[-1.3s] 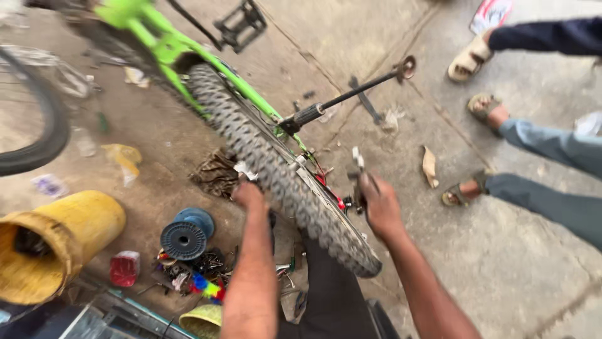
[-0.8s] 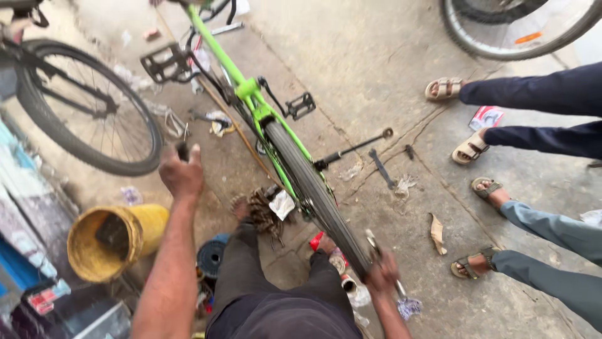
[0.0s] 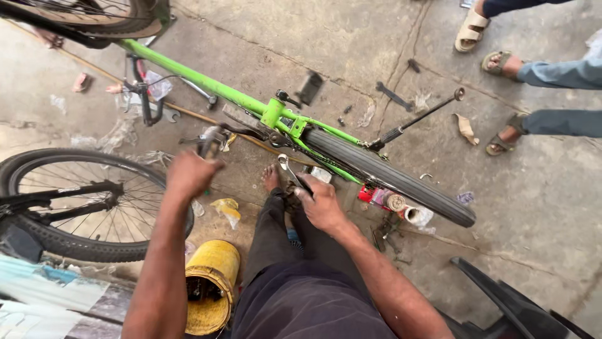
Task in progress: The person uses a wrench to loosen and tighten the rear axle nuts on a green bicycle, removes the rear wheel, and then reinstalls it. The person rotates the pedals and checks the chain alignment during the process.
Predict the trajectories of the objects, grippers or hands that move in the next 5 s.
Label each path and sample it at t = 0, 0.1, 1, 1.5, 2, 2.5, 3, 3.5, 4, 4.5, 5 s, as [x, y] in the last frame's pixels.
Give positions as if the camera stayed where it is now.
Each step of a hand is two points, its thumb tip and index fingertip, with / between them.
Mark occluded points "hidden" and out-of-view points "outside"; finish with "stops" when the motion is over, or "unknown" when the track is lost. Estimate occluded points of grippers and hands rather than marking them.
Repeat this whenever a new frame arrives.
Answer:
green bicycle: [271, 114] [277, 109] [271, 108] [276, 105] [284, 122] [275, 120] [281, 121] [286, 127] [295, 107] [292, 120] [297, 120]
silver ring wrench: [298, 181] [309, 185] [341, 190] [370, 178] [389, 194] [367, 174] [370, 157] [369, 163] [368, 167] [342, 130] [345, 145]
left hand: [223, 163]/[205, 160] [254, 174]/[231, 172] [254, 158]/[247, 155] [288, 181]/[274, 174] [210, 159]/[197, 151] [212, 144]/[199, 127] [214, 141]/[211, 122] [221, 103]/[217, 108] [227, 91]/[232, 94] [234, 98]/[235, 98] [217, 98]/[222, 99]
right hand: [298, 190]/[299, 175] [313, 198]/[314, 183] [344, 206]/[347, 193] [369, 184]/[364, 182] [376, 186]/[375, 192] [350, 170]/[350, 171] [372, 158]/[372, 150] [369, 164]/[372, 160] [372, 174]/[376, 165] [342, 133]/[344, 137] [347, 150]/[348, 153]

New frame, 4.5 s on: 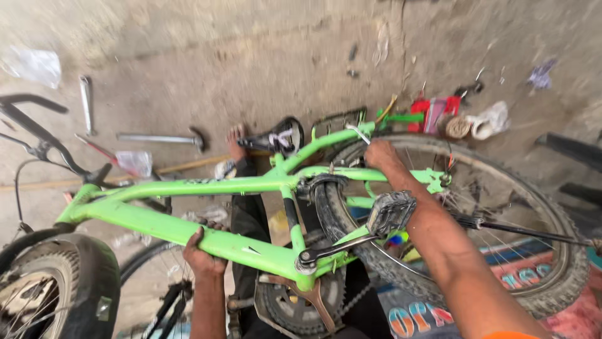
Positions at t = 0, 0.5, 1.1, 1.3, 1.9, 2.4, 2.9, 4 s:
green bicycle: [290, 212] [296, 240] outside outside [201, 264] [422, 204] [506, 179] hidden
silver ring wrench: [367, 140] [383, 172] [458, 147] [450, 180] hidden hidden hidden [597, 178]
left hand: [197, 228]/[201, 220] [174, 254]/[184, 241] outside outside outside outside/[37, 188] [61, 215]/[99, 174] unknown
right hand: [369, 147]/[373, 147] [389, 181]/[392, 180] [437, 150]/[448, 147] [444, 182]/[467, 164] [445, 177]/[457, 161] [490, 135]/[498, 136] [509, 154]/[511, 151] [599, 187]/[589, 182]

